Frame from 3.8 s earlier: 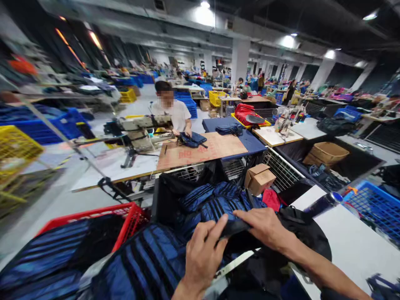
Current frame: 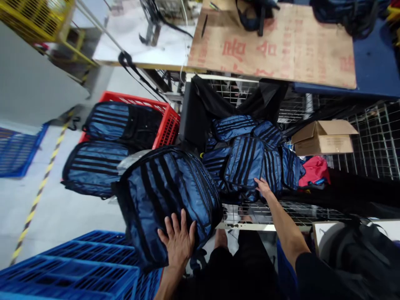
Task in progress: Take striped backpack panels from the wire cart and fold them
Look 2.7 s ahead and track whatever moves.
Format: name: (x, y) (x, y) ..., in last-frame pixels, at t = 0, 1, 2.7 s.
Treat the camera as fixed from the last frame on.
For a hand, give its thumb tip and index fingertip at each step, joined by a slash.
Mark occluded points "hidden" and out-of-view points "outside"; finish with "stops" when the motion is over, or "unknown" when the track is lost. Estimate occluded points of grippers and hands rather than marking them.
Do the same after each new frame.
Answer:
blue striped backpack panel: (168, 204) (144, 266) (144, 266)
blue striped backpack panel: (251, 164) (287, 268) (361, 265)
right hand: (256, 175)/(257, 176) (316, 273)/(318, 269) outside

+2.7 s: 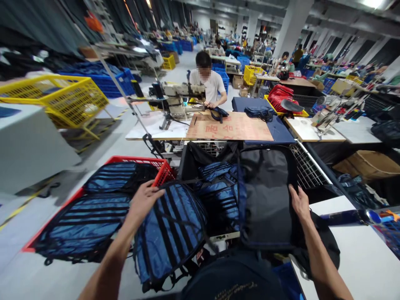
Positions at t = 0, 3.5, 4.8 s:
blue striped backpack panel: (267, 198) (229, 188) (165, 213)
left hand: (164, 182)/(154, 181) (145, 212)/(158, 199) (40, 198)/(46, 189)
right hand: (290, 184)/(287, 186) (259, 189)/(260, 178) (185, 174)/(193, 181)

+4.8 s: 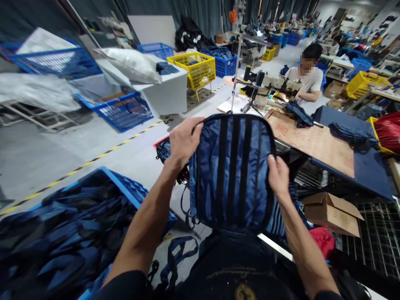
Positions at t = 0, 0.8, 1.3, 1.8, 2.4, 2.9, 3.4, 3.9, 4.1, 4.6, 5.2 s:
blue striped backpack panel: (233, 173) (216, 185) (213, 183) stops
blue striped backpack panel: hidden (274, 194) (270, 193) (279, 190) (304, 212) (333, 202) (320, 202) (319, 216) (326, 203) (376, 236) (352, 224)
left hand: (202, 122)/(202, 118) (224, 191)/(222, 184) (223, 191)/(226, 181) (224, 188)/(224, 179) (298, 190)/(289, 186) (314, 215)/(310, 222) (302, 211)/(297, 213) (297, 190)/(286, 189) (328, 221)/(316, 217) (251, 160)/(245, 152) (333, 219)/(326, 216)

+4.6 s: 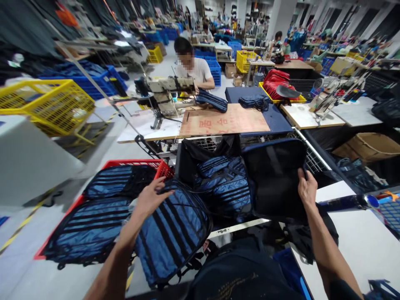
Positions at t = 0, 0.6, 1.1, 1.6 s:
blue striped backpack panel: (275, 179) (235, 205) (233, 217) (235, 196)
left hand: (172, 186)/(165, 180) (246, 193)/(244, 193) (211, 190)/(217, 190) (207, 180)/(212, 176)
right hand: (300, 169)/(297, 175) (252, 211)/(253, 194) (265, 217)/(268, 212) (272, 172)/(271, 175)

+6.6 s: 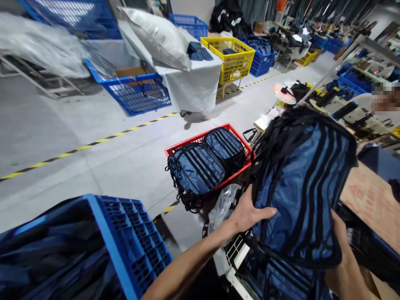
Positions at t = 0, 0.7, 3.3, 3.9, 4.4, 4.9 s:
stack of striped backpack panels: (303, 187) (227, 147) (230, 144) stops
blue striped backpack panel: hidden hidden (294, 266) outside outside outside
left hand: (278, 212)/(266, 184) (228, 158)/(219, 158) outside outside outside outside
right hand: (324, 207)/(317, 203) (255, 190)/(256, 186) (288, 271)/(285, 271) outside outside outside

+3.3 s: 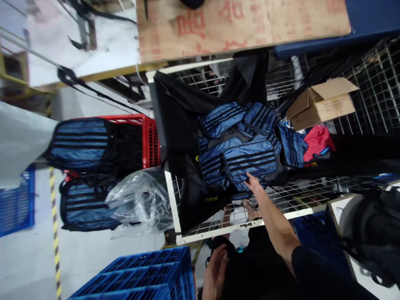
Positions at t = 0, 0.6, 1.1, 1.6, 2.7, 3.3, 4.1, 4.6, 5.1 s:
blue striped backpack panel: (250, 163) (222, 252) outside outside outside outside outside outside hidden
left hand: (226, 255)/(225, 246) (89, 283)/(148, 256) unknown
right hand: (247, 171)/(246, 173) (256, 243)/(247, 226) outside/(252, 240) outside outside/(269, 273) (242, 280)/(246, 259) (344, 239)/(310, 229) unknown

